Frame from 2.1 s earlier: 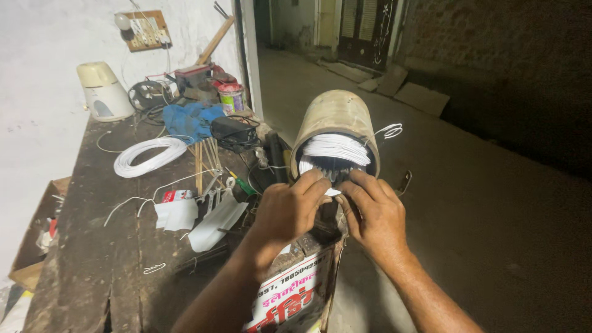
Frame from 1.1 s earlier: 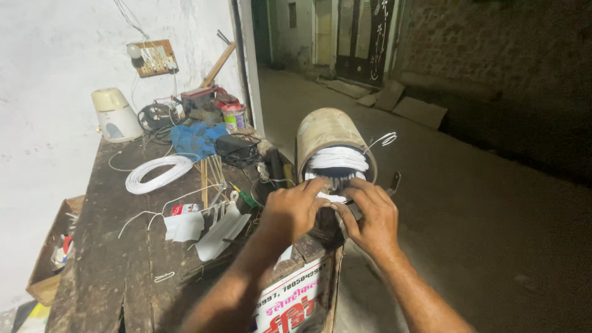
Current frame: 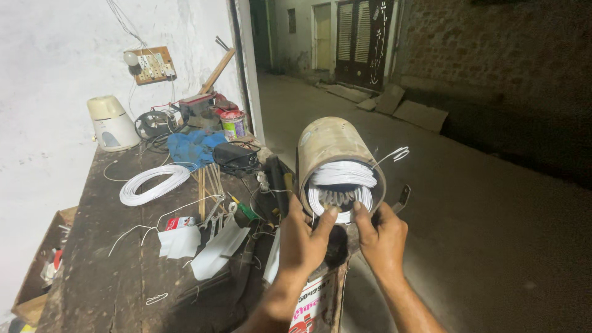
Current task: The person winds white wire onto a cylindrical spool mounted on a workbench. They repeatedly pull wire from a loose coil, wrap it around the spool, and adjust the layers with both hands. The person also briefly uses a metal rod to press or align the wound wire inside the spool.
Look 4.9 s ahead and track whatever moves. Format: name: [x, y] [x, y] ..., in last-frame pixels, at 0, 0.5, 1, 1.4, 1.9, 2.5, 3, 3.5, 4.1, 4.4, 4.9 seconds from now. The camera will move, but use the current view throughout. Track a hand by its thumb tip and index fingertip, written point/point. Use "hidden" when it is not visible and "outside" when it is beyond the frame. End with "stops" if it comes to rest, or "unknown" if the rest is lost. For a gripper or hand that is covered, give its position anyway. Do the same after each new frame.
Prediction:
beige cylindrical motor stator with white windings: [338, 166] [337, 171] [335, 169] [338, 160] [342, 174] [344, 173] [343, 174] [347, 176] [350, 159] [348, 163] [327, 151]
rusty metal swivel plate: hidden hidden hidden hidden hidden [378, 222] [363, 231] [323, 204] [283, 177] [279, 187] [313, 205]
left hand: [333, 210]/[316, 194] [327, 248]/[294, 198] [332, 183]/[324, 148] [334, 166]/[331, 151] [342, 179]/[332, 160] [323, 217]/[311, 169] [340, 241]/[313, 173] [318, 238]/[308, 173] [270, 206]/[251, 173] [289, 228]/[280, 197] [368, 260]/[363, 219]
right hand: [359, 202]/[363, 210] [358, 205]/[366, 210] [358, 185]/[373, 149] [358, 167]/[366, 148] [364, 181]/[373, 155] [375, 234]/[381, 225] [359, 237]/[374, 213] [385, 204]/[398, 192] [436, 214]/[439, 208] [441, 263]/[438, 260] [358, 180]/[378, 165]

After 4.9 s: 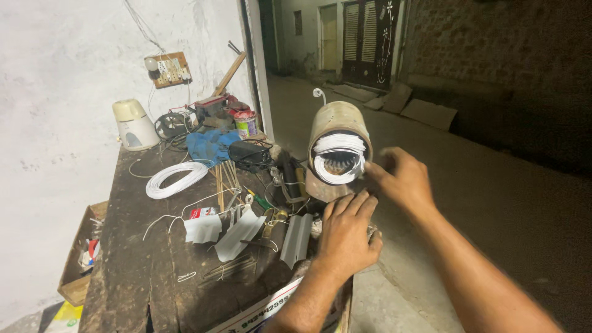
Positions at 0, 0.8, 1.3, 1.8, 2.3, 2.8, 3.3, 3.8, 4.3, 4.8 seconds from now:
rusty metal swivel plate: [327, 189] [346, 193] stops
left hand: [376, 233]/[372, 198] [327, 174]/[314, 160] [327, 173]/[307, 153] [338, 190]/[330, 179] [333, 177]/[331, 178] [342, 158]/[348, 123] [339, 144]/[348, 126] [341, 144]/[344, 122] [340, 143]/[343, 123] [345, 159]/[342, 123]
right hand: [367, 166]/[385, 153] [365, 169]/[374, 159] [358, 169]/[375, 163] [363, 187]/[368, 184] [363, 184]/[361, 182] [366, 157]/[364, 129] [359, 146]/[363, 130] [357, 155]/[362, 130] [357, 151]/[374, 145] [357, 188]/[364, 174]

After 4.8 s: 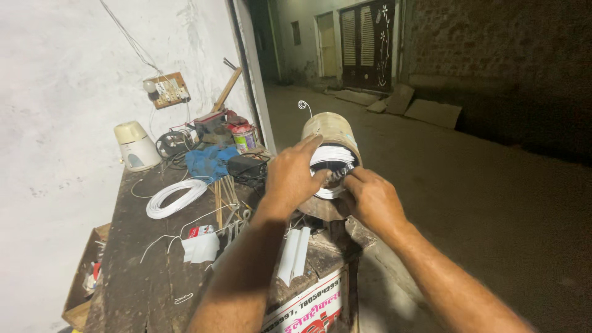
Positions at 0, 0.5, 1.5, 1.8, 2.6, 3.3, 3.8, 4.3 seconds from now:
left hand: [327, 173]/[320, 136] [313, 182]/[293, 149] [320, 196]/[321, 195] [323, 197]/[323, 193] [330, 201]/[328, 190] [316, 179]/[299, 149] [325, 150]/[317, 137] [313, 201]/[295, 168]
right hand: [343, 201]/[348, 186] [346, 197]/[349, 195] [341, 201]/[341, 188] [340, 199]/[341, 191] [339, 186]/[342, 176] [362, 188]/[366, 175] [359, 190]/[362, 179] [363, 195]/[367, 187]

